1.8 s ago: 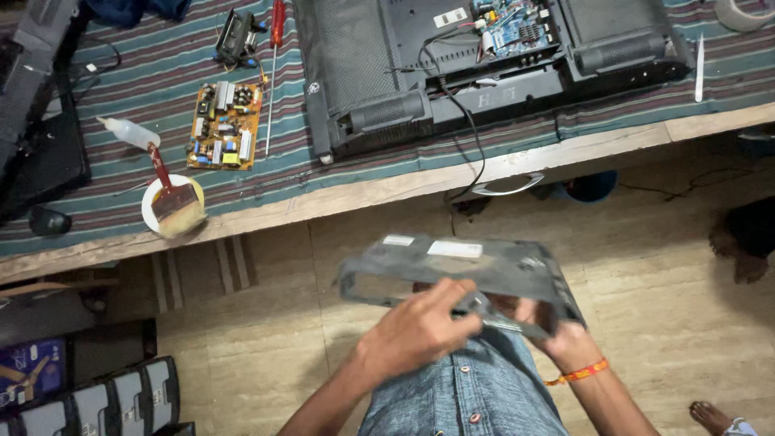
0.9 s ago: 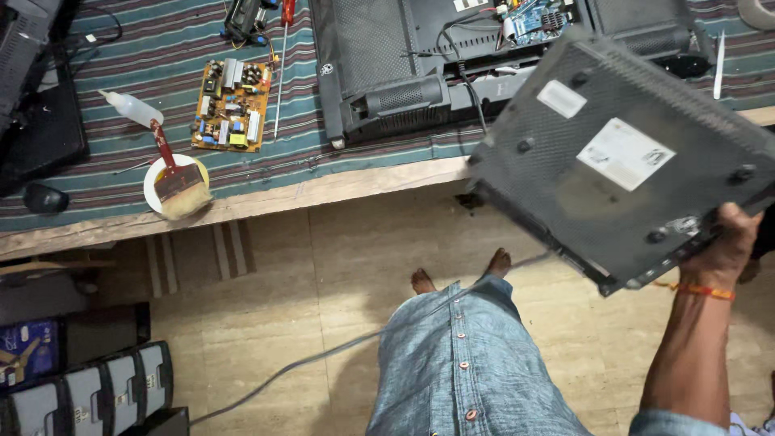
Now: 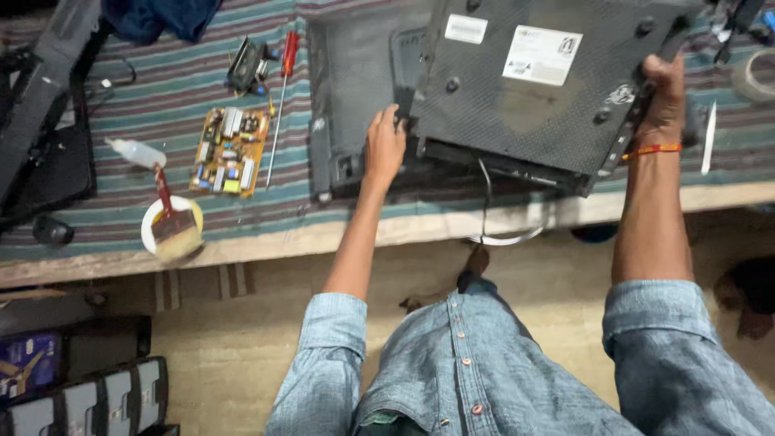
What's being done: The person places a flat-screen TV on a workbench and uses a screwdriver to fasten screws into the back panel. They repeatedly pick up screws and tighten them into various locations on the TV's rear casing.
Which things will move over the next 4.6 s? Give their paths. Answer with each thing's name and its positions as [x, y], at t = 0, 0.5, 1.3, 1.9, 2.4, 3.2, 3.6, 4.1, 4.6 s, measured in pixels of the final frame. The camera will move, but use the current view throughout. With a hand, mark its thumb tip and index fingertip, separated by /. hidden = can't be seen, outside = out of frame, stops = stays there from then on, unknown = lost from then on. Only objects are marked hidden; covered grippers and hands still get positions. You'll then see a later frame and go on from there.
dark grey TV back cover with white labels: [539, 82] [551, 69] [504, 56] [508, 51] [515, 45] [523, 29] [508, 24] [503, 40] [511, 43]
black power cord: [487, 206] [487, 206] [487, 206] [487, 206] [527, 166] [495, 144] stops
left hand: [401, 125]/[397, 109] [418, 95]/[422, 83] [435, 65]/[412, 66] [439, 63]/[417, 67] [459, 51]/[423, 58] [454, 56]/[432, 51] [445, 89]/[425, 63] [455, 92]/[447, 67] [430, 87]/[427, 61]
right hand: [649, 72]/[651, 38] [665, 32]/outside outside outside/[593, 3] [506, 86]/[512, 95] [542, 98]/[548, 93] [581, 89]/[602, 60] [544, 66]/[566, 42] [478, 52]/[488, 21]

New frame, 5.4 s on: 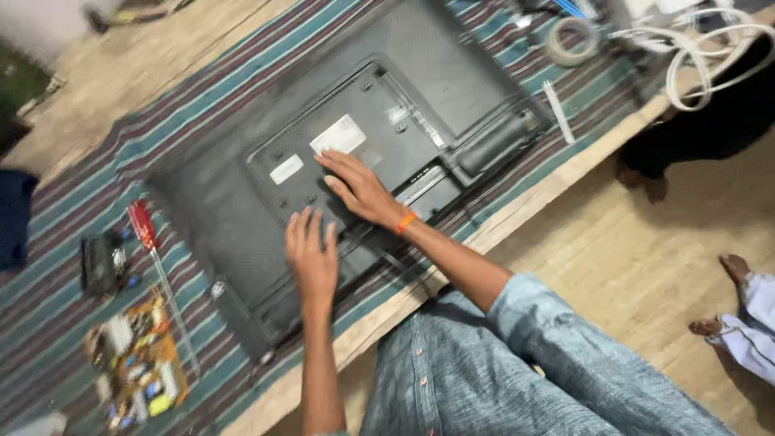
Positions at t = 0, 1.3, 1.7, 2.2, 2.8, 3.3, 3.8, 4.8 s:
dark grey TV back cover with white labels: [345, 157] [361, 150] stops
bunch of small black screws: hidden hidden hidden hidden hidden [495, 115] [501, 113] [501, 91]
left hand: [331, 227]/[316, 213] [400, 191]/[390, 179] [433, 164]/[424, 152] [465, 107]/[471, 106] [477, 85]/[483, 80] [491, 102]/[495, 98] [496, 101]/[503, 96] [488, 80]/[503, 76]
right hand: [330, 182]/[321, 156] outside outside outside outside outside outside [530, 18]/[527, 14]

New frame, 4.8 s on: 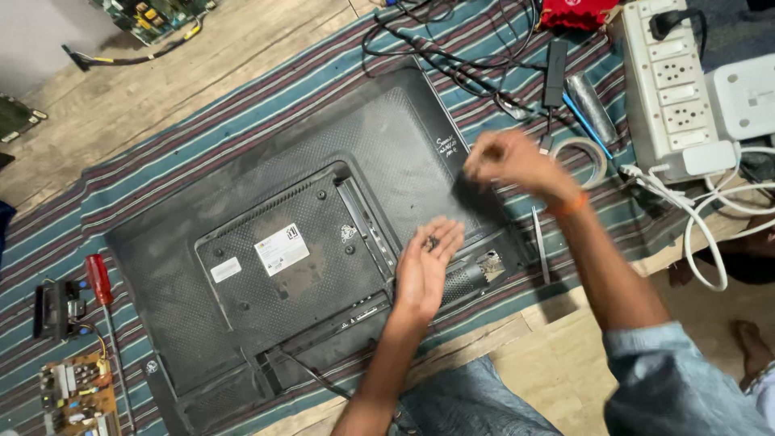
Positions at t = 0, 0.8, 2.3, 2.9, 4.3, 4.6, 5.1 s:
long red-handled screwdriver: [111, 335] [111, 335] [98, 328] [34, 340] [104, 393] [93, 418] [237, 382]
bunch of small black screws: [432, 242] [427, 260] outside outside [130, 416] [147, 391] [166, 400]
left hand: [419, 230]/[441, 223] [420, 241]/[435, 235] outside [92, 435]/[117, 429] [106, 402]/[129, 390] [118, 382]/[154, 366] [150, 386]/[172, 372]
right hand: [480, 167]/[477, 163] [504, 96]/[507, 94] [100, 317]/[108, 310] [25, 330]/[26, 320] [107, 383]/[122, 359] [105, 402]/[117, 394] [253, 363]/[251, 370]

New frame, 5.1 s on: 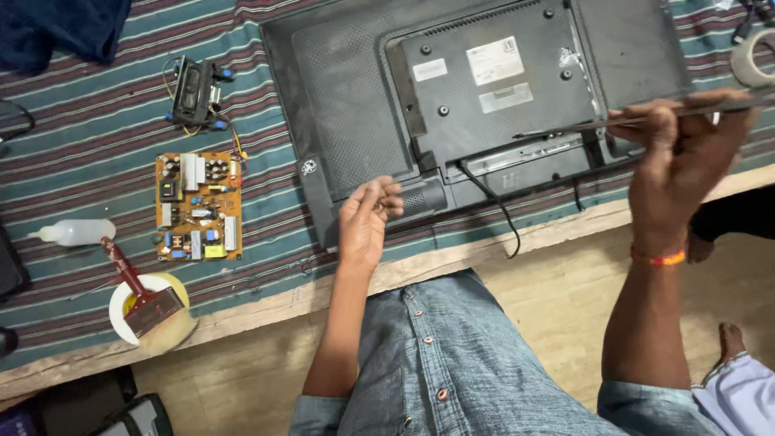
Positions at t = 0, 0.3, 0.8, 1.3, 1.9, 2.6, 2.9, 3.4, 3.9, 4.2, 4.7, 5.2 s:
long red-handled screwdriver: [672, 115] [691, 98] [671, 92] [622, 68] [630, 71] [627, 83] [654, 75] [433, 212] [451, 215] [417, 184] [374, 94] [389, 84]
bunch of small black screws: [380, 206] [410, 206] [420, 207] [432, 209] [431, 208] [429, 204] [430, 214] hidden hidden hidden hidden hidden
left hand: [372, 185]/[387, 181] [407, 187]/[418, 180] [418, 189]/[429, 184] [431, 191]/[443, 185] [432, 189]/[442, 179] [423, 187]/[433, 185] [419, 182]/[427, 206] [422, 183]/[433, 215] [416, 175]/[426, 210] [390, 141]/[393, 176] [380, 67]/[362, 82] [374, 90]/[367, 86]
right hand: [663, 112]/[684, 109] [643, 100]/[663, 102] [613, 96]/[632, 93] [578, 81]/[589, 78] [592, 89]/[593, 77] [576, 92]/[584, 97] [586, 90]/[587, 100] [482, 214]/[482, 198] [532, 188]/[539, 167] [546, 174]/[548, 163] [544, 173]/[545, 164] [552, 173]/[551, 165]

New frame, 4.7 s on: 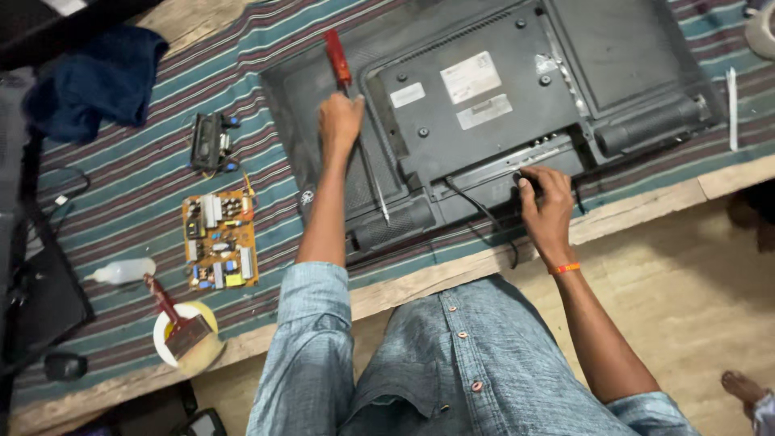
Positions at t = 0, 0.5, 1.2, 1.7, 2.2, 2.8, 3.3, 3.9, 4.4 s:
left hand: [363, 94]/[350, 109] [355, 117]/[349, 114] [484, 188]/[480, 163] [475, 169]/[473, 159] [480, 168]/[475, 158] [477, 170]/[474, 161] [476, 168]/[476, 158] [481, 170]/[478, 159] [482, 176]/[479, 157]
right hand: [523, 180]/[524, 170] [530, 179]/[529, 171] [522, 163]/[518, 144] [514, 170]/[521, 156] [495, 191]/[507, 169] [499, 191]/[509, 171] [498, 191]/[507, 171] [497, 189]/[503, 174] [499, 187]/[510, 170]

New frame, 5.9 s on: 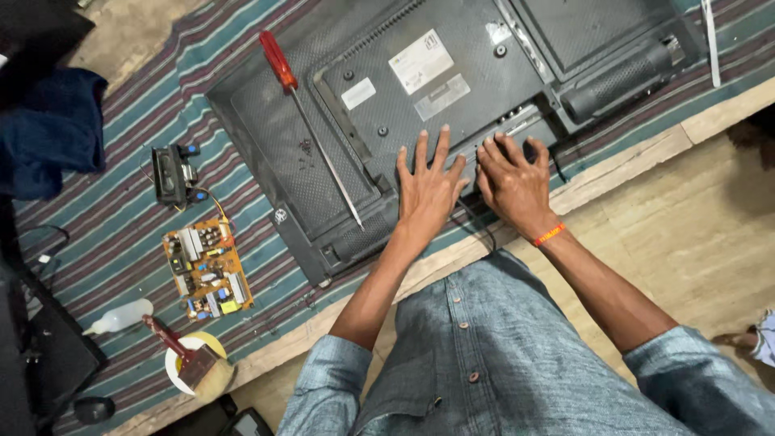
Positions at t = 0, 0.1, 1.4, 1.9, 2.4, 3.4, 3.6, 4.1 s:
long red-handled screwdriver: [309, 125] [309, 125] [309, 125] [290, 137] [295, 133] [312, 246] [328, 237] [364, 232]
left hand: [465, 183]/[461, 156] [462, 183]/[454, 158] [297, 249]/[293, 246] [291, 183]/[289, 175] [288, 202]/[281, 204] [275, 278]/[283, 274] [277, 275]/[286, 270] [287, 258]/[299, 262]
right hand: [480, 170]/[480, 153] [479, 168]/[478, 152] [327, 178]/[338, 158] [302, 175]/[316, 161] [307, 168]/[317, 164] [269, 274]/[280, 267] [283, 262]/[296, 263] [314, 258]/[318, 251]

